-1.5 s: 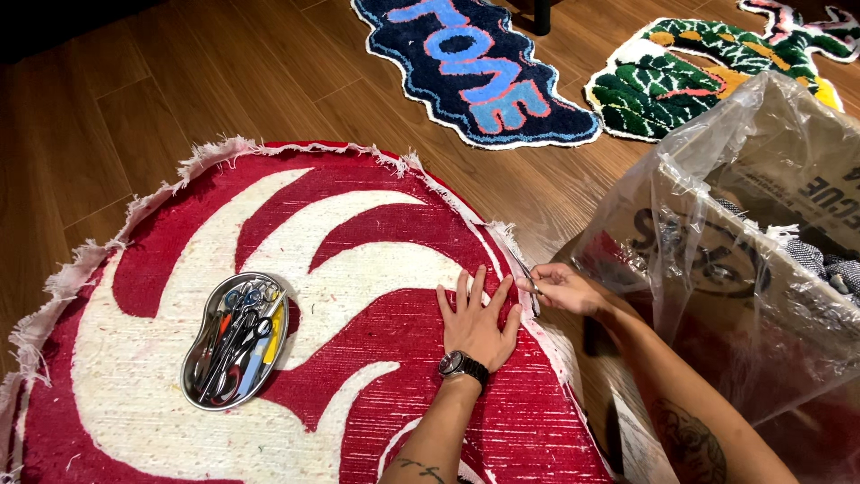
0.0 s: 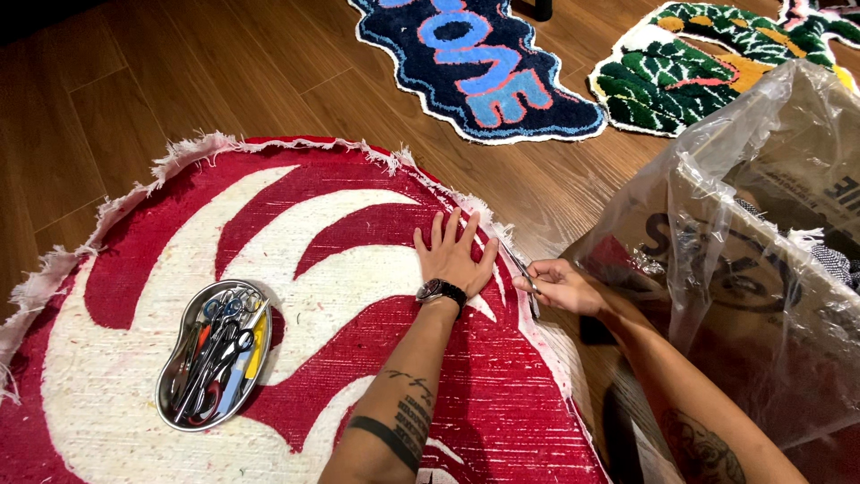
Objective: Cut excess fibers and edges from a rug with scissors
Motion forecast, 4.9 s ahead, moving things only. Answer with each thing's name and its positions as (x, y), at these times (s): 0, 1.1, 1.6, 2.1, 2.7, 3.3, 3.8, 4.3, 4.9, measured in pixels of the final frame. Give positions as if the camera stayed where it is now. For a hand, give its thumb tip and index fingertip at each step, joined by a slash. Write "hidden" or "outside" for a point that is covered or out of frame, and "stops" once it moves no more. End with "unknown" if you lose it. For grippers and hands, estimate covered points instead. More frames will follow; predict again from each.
metal scissors: (527, 281) (522, 275) (518, 266) (516, 260) (515, 256) (512, 248) (507, 241) (503, 234) (501, 229)
right hand: (517, 280)/(527, 290) (514, 277)/(527, 292) (510, 272)/(523, 285) (507, 263)/(520, 279) (508, 256)/(520, 272) (515, 258)/(519, 264) (512, 251)/(515, 260) (508, 243)/(513, 250) (506, 241)/(511, 249)

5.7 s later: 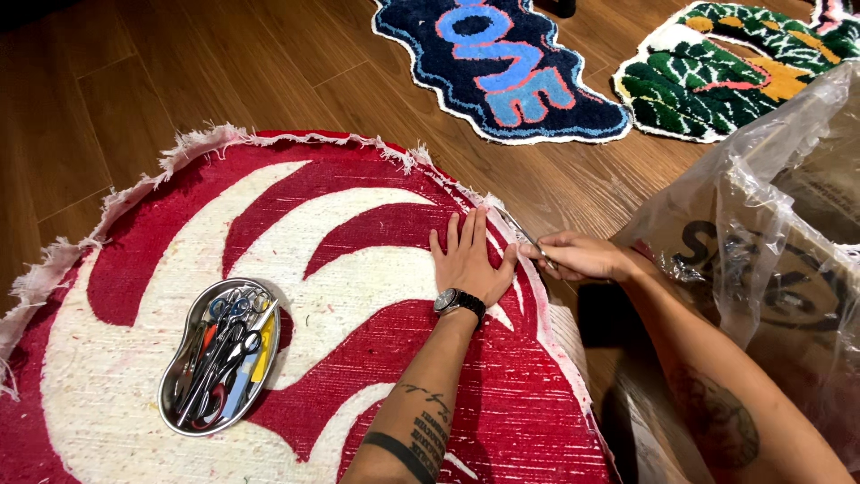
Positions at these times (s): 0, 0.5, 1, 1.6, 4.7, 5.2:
metal scissors: (529, 241) (541, 229) (538, 218) (509, 199) hidden hidden
left hand: (513, 249)/(482, 209) (511, 255)/(483, 213) (513, 258)/(485, 217) (510, 260)/(485, 221) (395, 292)/(365, 279) (417, 233)/(402, 221)
right hand: (530, 248)/(538, 266) (541, 253)/(551, 250) (535, 249)/(546, 230) (522, 223)/(527, 209) unknown

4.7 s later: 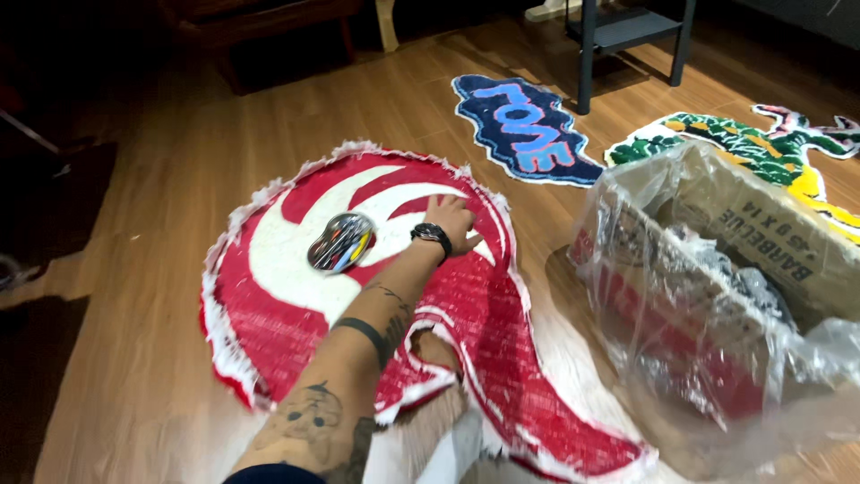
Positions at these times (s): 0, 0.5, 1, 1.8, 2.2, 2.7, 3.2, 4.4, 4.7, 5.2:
metal scissors: hidden hidden hidden (623, 226) (617, 229) (615, 226) (615, 206) (607, 208) stops
left hand: (483, 239)/(468, 230) (500, 226)/(493, 219) (539, 283)/(538, 262) (564, 258)/(541, 250) (580, 210)/(587, 199) (582, 214)/(582, 215) (588, 204)/(590, 206) (592, 195)/(573, 187) unknown

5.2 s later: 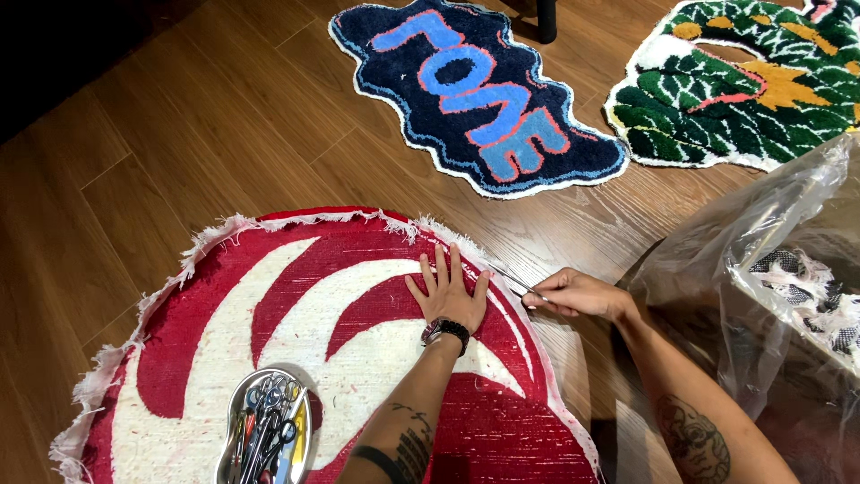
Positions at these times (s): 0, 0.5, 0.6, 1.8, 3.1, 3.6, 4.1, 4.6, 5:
metal scissors: (519, 284) (512, 280) (514, 283) (504, 273) (497, 266) (491, 260) (489, 262) (480, 256) (481, 253)
right hand: (526, 299)/(532, 312) (519, 296)/(520, 303) (524, 296)/(520, 305) (509, 283)/(515, 294) (504, 280)/(506, 287) (492, 271)/(507, 281) (499, 272)/(503, 282) (485, 265)/(494, 274) (485, 261)/(493, 272)

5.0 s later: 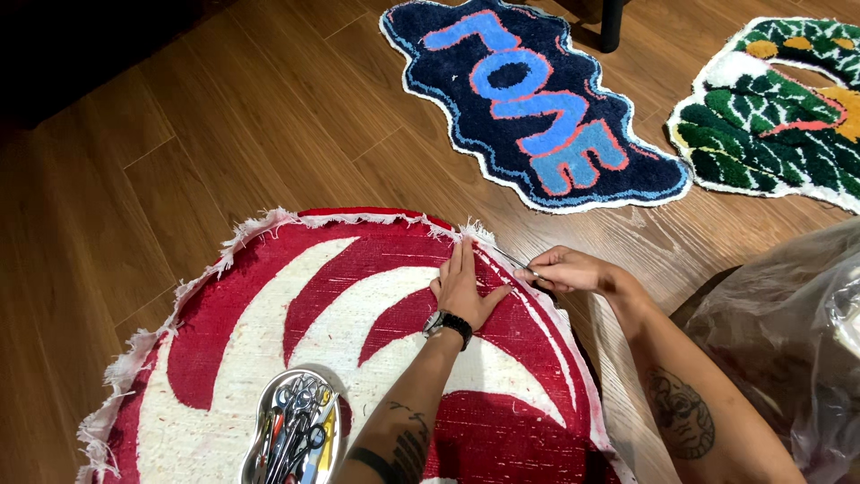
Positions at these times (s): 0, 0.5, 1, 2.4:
left hand: (510, 288)/(469, 238) (507, 298)/(459, 229) (506, 297)/(457, 227) (501, 298)/(446, 218)
right hand: (523, 273)/(530, 286) (515, 270)/(526, 281) (522, 272)/(530, 281) (504, 259)/(514, 272)

